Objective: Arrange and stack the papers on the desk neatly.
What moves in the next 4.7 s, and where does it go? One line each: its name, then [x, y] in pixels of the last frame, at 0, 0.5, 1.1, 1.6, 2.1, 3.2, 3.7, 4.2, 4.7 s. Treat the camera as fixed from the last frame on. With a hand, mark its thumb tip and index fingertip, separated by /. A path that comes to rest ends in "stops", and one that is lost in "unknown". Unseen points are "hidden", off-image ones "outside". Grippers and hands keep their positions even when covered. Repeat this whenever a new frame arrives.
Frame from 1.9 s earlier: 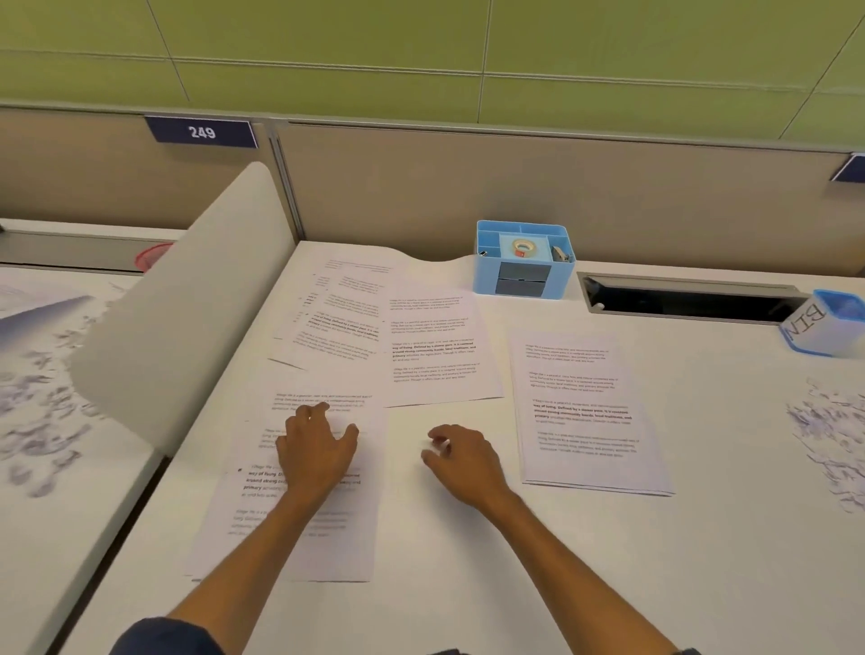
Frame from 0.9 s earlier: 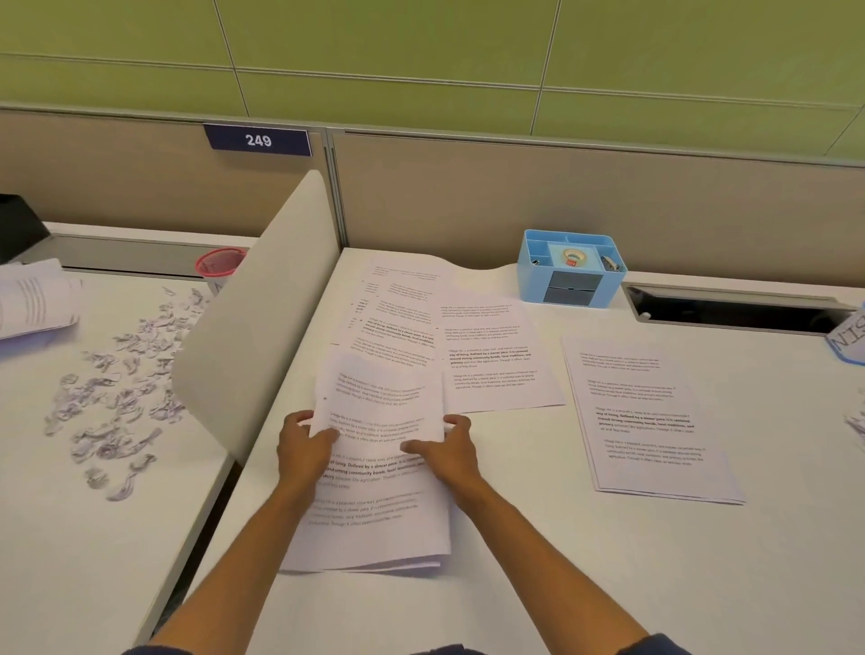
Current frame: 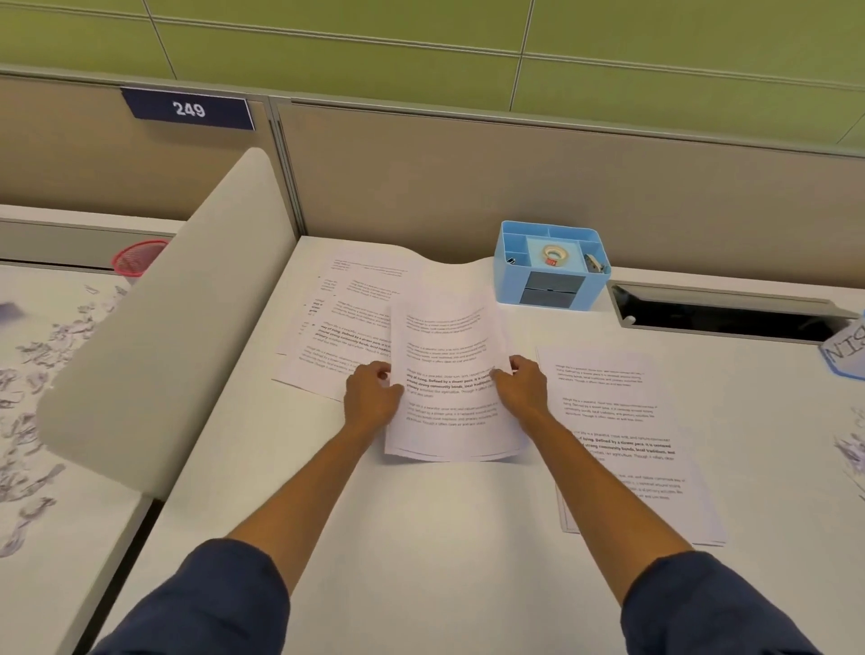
stack of printed sheets: [449, 374] [451, 365] [453, 363] [405, 355] [386, 363] [402, 404] [410, 387] [433, 369] [430, 445]
left hand: [400, 385]/[389, 368] [411, 399]/[385, 360] [395, 379]/[368, 345] [325, 349]/[302, 327] [334, 347]/[319, 342] [353, 381]/[356, 372] [357, 362]/[366, 349] [382, 332]/[383, 312] [400, 297]/[399, 272]
right hand: [495, 369]/[500, 365] [491, 359]/[507, 345] [500, 355]/[496, 346] [438, 354]/[452, 352] [426, 357]/[448, 347] [439, 390]/[454, 382] [464, 341]/[484, 319] [489, 327]/[498, 322] [494, 303]/[505, 294]

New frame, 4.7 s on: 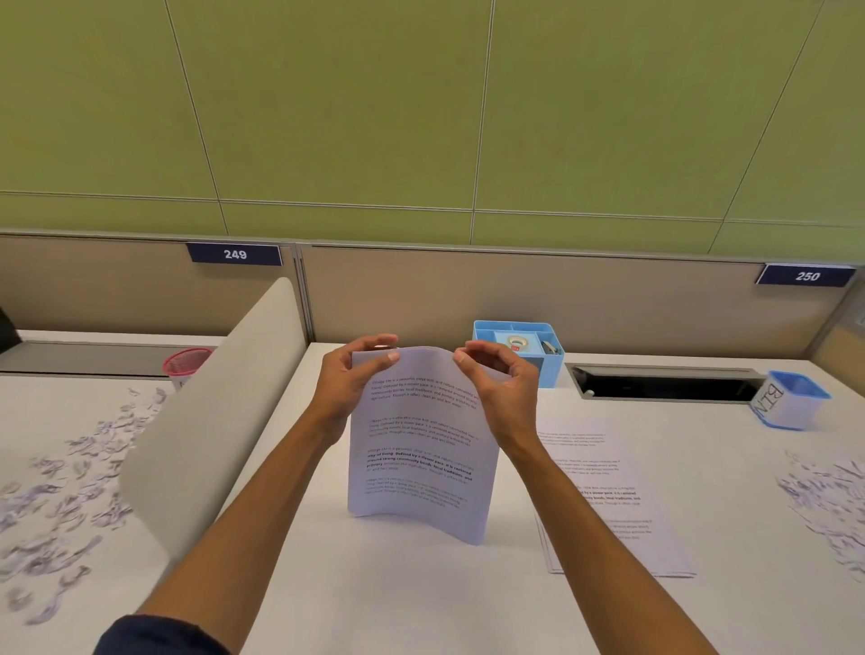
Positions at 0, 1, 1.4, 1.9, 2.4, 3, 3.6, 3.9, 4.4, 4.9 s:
stack of printed sheets: [422, 439] [435, 436] [449, 444] [572, 478] [597, 489] [598, 493] [597, 484] [596, 448] [625, 431] [652, 445]
left hand: [398, 357]/[396, 343] [403, 448]/[406, 435] [419, 462]/[419, 458] [524, 491]/[524, 493] [557, 489]/[542, 495] [570, 507]/[528, 491] [564, 506]/[522, 488] [552, 424]/[534, 428] [589, 412]/[576, 407] [590, 354]/[594, 370]
right hand: [459, 354]/[465, 348] [464, 440]/[473, 423] [489, 457]/[493, 446] [612, 479]/[620, 469] [646, 492]/[648, 480] [625, 481]/[634, 484] [638, 467]/[630, 453] [649, 442]/[643, 429] [671, 422]/[658, 409] [734, 353]/[689, 366]

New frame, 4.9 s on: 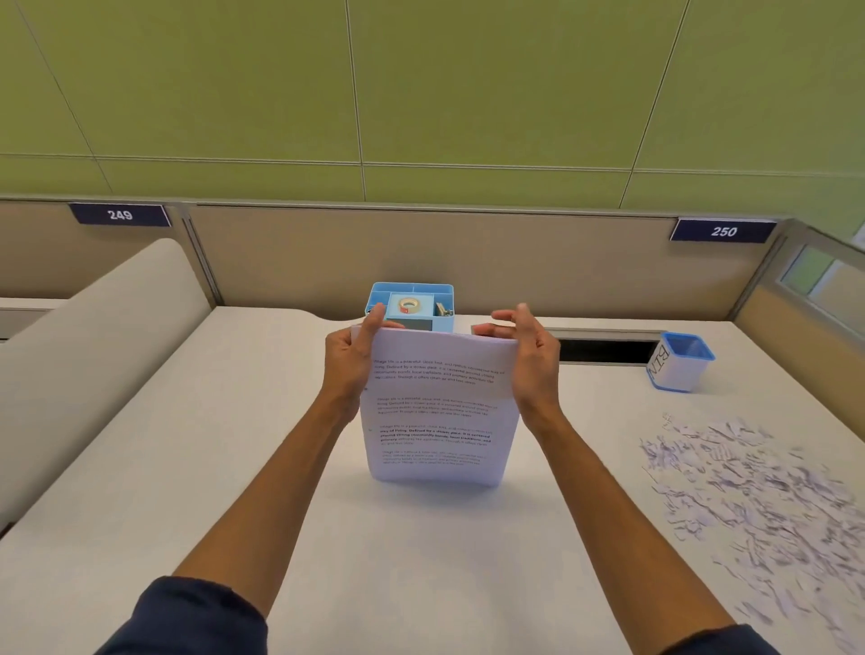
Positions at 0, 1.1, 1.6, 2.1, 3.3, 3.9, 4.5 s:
stack of printed sheets: [438, 405] [431, 412] [390, 388] [411, 377] [423, 413] [428, 416] [431, 394]
left hand: [380, 312]/[400, 329] [404, 405]/[404, 398] [365, 391]/[361, 385] [359, 375]/[355, 363] [372, 420]/[367, 407] [377, 430]/[369, 414] [367, 363]/[372, 366]
right hand: [518, 309]/[490, 324] [462, 403]/[465, 397] [481, 425]/[483, 424] [460, 417]/[469, 401] [473, 429]/[483, 419] [480, 437]/[490, 424] [495, 379]/[498, 365]

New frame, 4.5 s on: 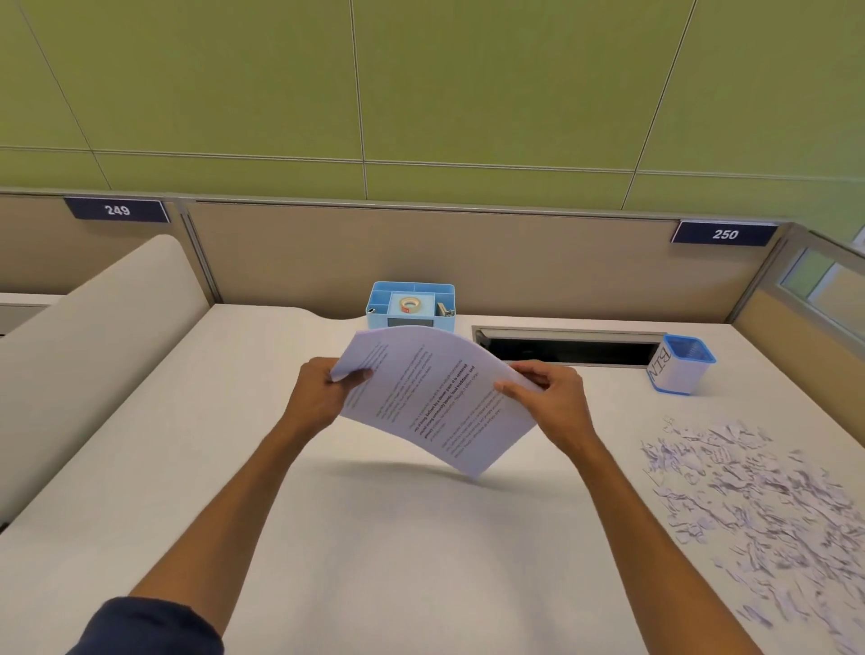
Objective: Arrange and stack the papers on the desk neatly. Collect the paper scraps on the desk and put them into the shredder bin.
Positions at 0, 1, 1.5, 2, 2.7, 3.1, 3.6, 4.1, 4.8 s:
stack of printed sheets: [435, 396] [455, 378] [436, 399] [419, 402] [322, 417] [270, 411] [231, 402] [231, 400] [222, 374]
left hand: [370, 364]/[375, 368] [416, 364]/[416, 357] [397, 393]/[403, 396] [378, 409]/[377, 403] [235, 436]/[241, 425] [175, 415]/[170, 402] [135, 411]/[131, 403] [140, 409]/[122, 403] [331, 494]/[337, 482]
right hand: [499, 381]/[502, 367] [497, 371]/[491, 369] [473, 402]/[469, 401] [451, 406]/[450, 402] [352, 411]/[362, 399] [284, 398]/[289, 391] [249, 391]/[246, 386] [247, 391]/[255, 385] [363, 470]/[365, 448]

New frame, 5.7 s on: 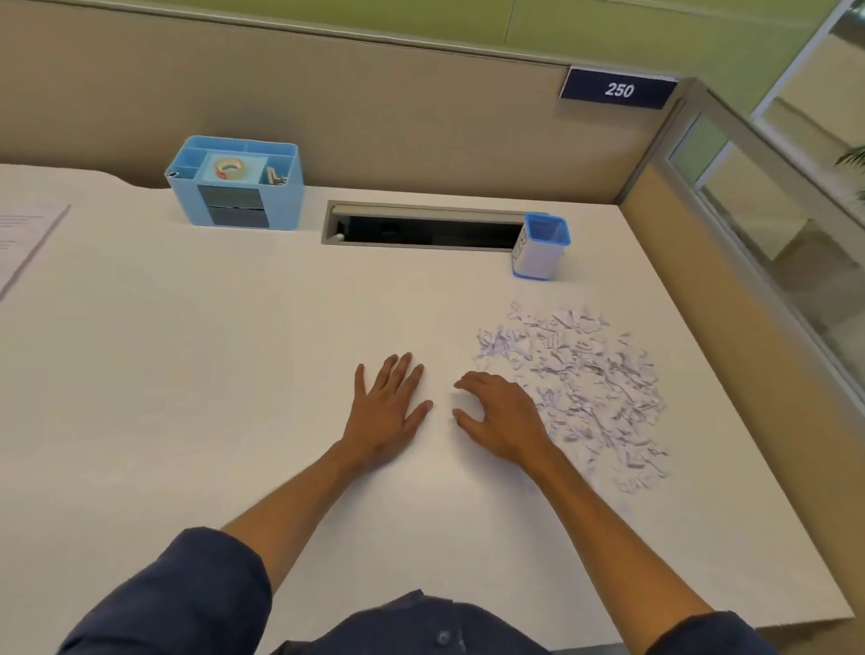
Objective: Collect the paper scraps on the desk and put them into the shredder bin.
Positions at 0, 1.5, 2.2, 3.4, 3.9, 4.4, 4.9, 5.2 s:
bunch of paper scraps: hidden hidden [538, 377] [562, 227] [542, 235] hidden hidden hidden
left hand: [425, 400]/[416, 363] [458, 361]/[439, 330] [461, 331]/[443, 302] stops
right hand: [461, 411]/[460, 384] [538, 389]/[545, 367] [549, 391]/[540, 386] [569, 219]/[563, 218] [541, 229]/[543, 228] [522, 234]/[559, 211] [528, 225]/[564, 200] [523, 296]/[540, 276]

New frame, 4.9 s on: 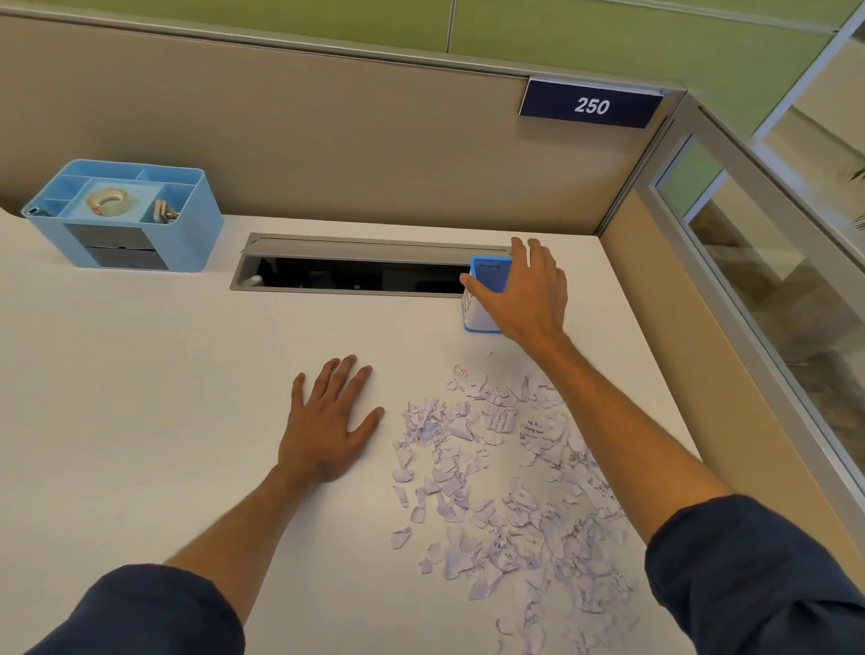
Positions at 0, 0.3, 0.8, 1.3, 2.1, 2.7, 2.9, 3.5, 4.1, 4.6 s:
bunch of paper scraps: hidden hidden hidden hidden hidden [472, 448] [487, 445] [517, 417] [512, 263] [488, 274]
right hand: [467, 277]/[516, 244] [462, 364]/[489, 334] [475, 406]/[484, 374] [489, 441]/[497, 397] [473, 458]/[486, 404] [475, 453]/[472, 442] [477, 448]/[478, 427] [509, 405]/[515, 390] [503, 255]/[517, 250] [481, 274]/[496, 266]

